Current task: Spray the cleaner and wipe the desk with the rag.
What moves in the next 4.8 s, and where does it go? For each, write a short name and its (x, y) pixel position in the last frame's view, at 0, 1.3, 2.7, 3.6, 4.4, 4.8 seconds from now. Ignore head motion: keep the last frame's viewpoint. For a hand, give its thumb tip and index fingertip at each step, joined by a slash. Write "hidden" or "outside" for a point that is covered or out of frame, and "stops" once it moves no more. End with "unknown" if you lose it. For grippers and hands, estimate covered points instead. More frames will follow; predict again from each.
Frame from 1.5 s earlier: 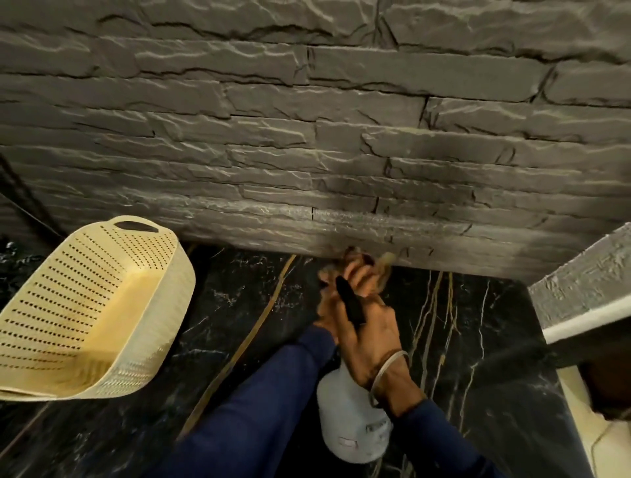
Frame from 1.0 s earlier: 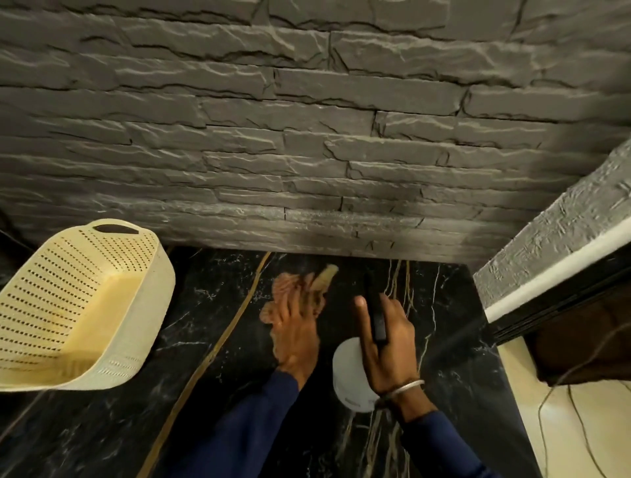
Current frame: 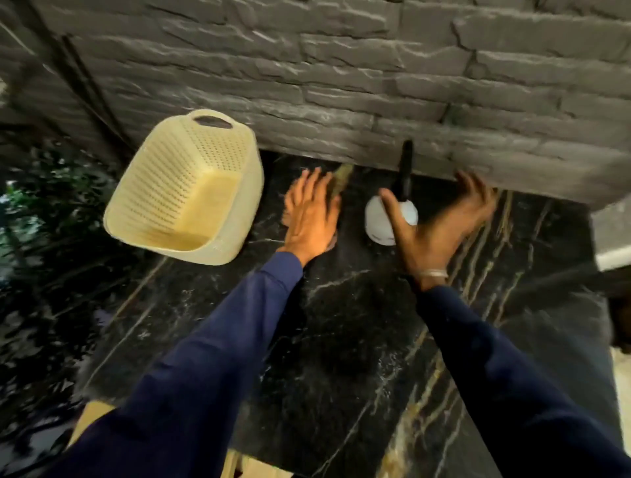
reddish checked rag: (314, 197) (302, 213) (325, 212) (290, 185) (193, 152) (176, 173)
white spray bottle with black nozzle: (392, 211) (392, 211) (392, 211) (322, 248) (254, 237) (260, 252)
cream perforated plastic basket: (189, 192) (351, 326) (540, 315) stops
left hand: (334, 198)/(327, 176) (267, 382)/(272, 344) (343, 216)/(338, 179) (316, 210)/(312, 182) (207, 168)/(209, 151) unknown
right hand: (390, 192)/(455, 181) (429, 413)/(435, 380) (370, 178)/(407, 152) (280, 188)/(270, 179) (218, 189)/(212, 176) unknown

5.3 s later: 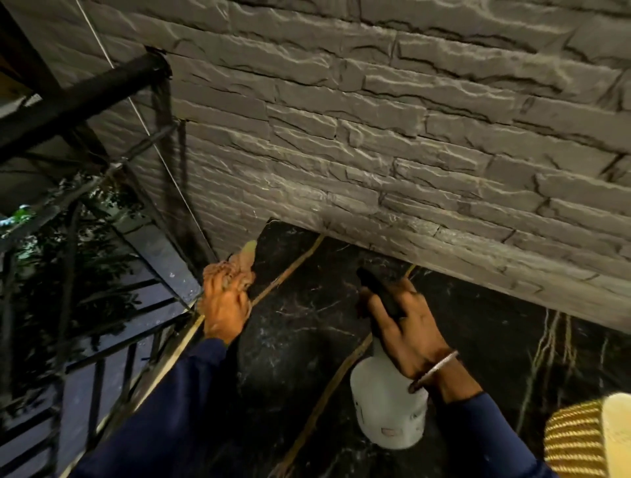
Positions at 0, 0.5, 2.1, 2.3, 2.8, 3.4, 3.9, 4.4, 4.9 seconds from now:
reddish checked rag: (229, 276) (368, 360) hidden outside (201, 476) (175, 467) outside (338, 418) (235, 399)
white spray bottle with black nozzle: (387, 386) outside outside outside outside outside outside outside outside
left hand: (243, 292)/(248, 279) (384, 407)/(371, 368) unknown
right hand: (369, 291)/(358, 304) (383, 406)/(366, 378) outside outside outside outside outside outside outside/(348, 450)

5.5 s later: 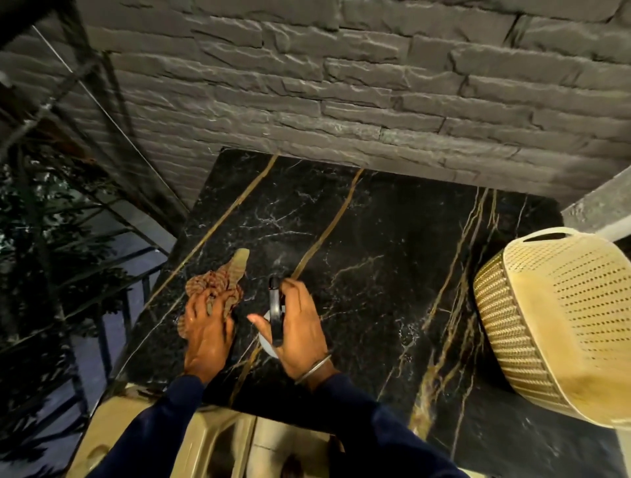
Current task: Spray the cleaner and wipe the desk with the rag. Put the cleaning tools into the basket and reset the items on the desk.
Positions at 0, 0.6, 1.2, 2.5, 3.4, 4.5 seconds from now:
reddish checked rag: (214, 288) (230, 256) (557, 248) (232, 239) stops
white spray bottle with black nozzle: (270, 327) (287, 317) (600, 318) (275, 233) stops
cream perforated plastic basket: (560, 320) (560, 320) (560, 320) (591, 329) (363, 211) (265, 228)
left hand: (224, 326)/(218, 298) (244, 281)/(246, 262) (630, 263)/outside (540, 237)/(526, 231) (283, 184)/(278, 199) (178, 220)/(179, 230)
right hand: (250, 310)/(275, 282) (283, 300)/(304, 277) outside outside (440, 225)/(442, 223) (317, 226)/(328, 217)

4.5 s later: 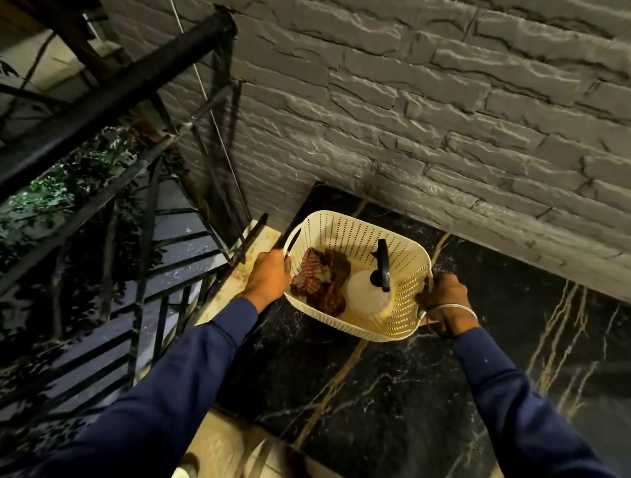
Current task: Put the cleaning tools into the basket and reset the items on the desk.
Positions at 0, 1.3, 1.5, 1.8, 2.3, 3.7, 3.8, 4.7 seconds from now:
cream perforated plastic basket: (357, 278) (331, 280) stops
wooden napkin holder: hidden outside outside outside outside (481, 256) (481, 256) hidden
white cup: hidden outside outside outside outside (525, 269) (521, 268) hidden
left hand: (287, 257)/(283, 264) outside outside outside outside (502, 260)/(476, 252) (505, 260)/(477, 251) (145, 429)/(142, 419)
right hand: (416, 293)/(424, 285) outside outside/(152, 476) outside/(162, 477) outside/(231, 470) (522, 284)/(526, 259) (521, 286)/(523, 258) (210, 421)/(203, 405)

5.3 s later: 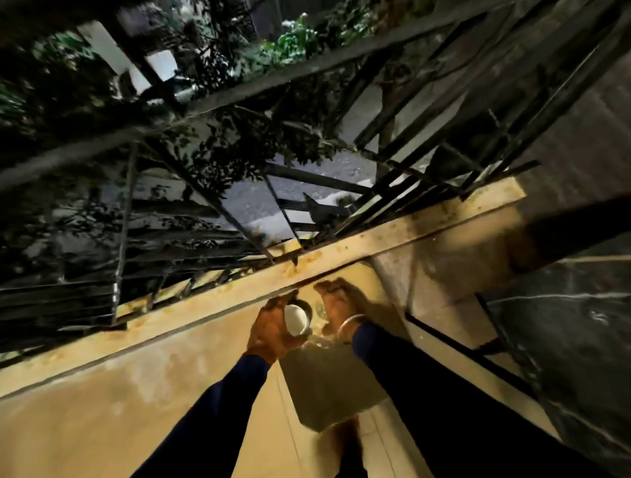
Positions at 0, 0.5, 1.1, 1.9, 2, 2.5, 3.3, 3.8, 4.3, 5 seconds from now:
cream perforated plastic basket: outside outside outside outside outside outside outside outside outside (508, 267)
white cup: (294, 319) (494, 426) hidden outside outside outside outside outside outside hidden
clear drinking glass: (320, 313) (554, 450) hidden outside outside outside outside outside outside hidden

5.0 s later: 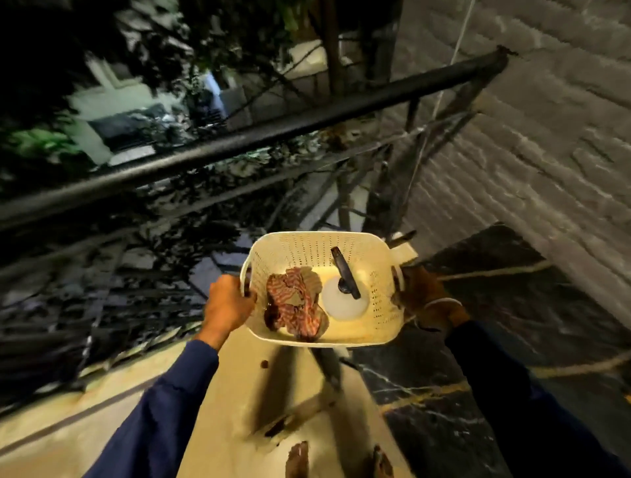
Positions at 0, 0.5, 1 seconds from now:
cream perforated plastic basket: (322, 290) (253, 327) (269, 363)
left hand: (253, 294)/(249, 305) (174, 363)/(168, 364) (206, 382)/(199, 392)
right hand: (388, 296)/(394, 271) (279, 306)/(287, 289) (286, 334)/(295, 328)

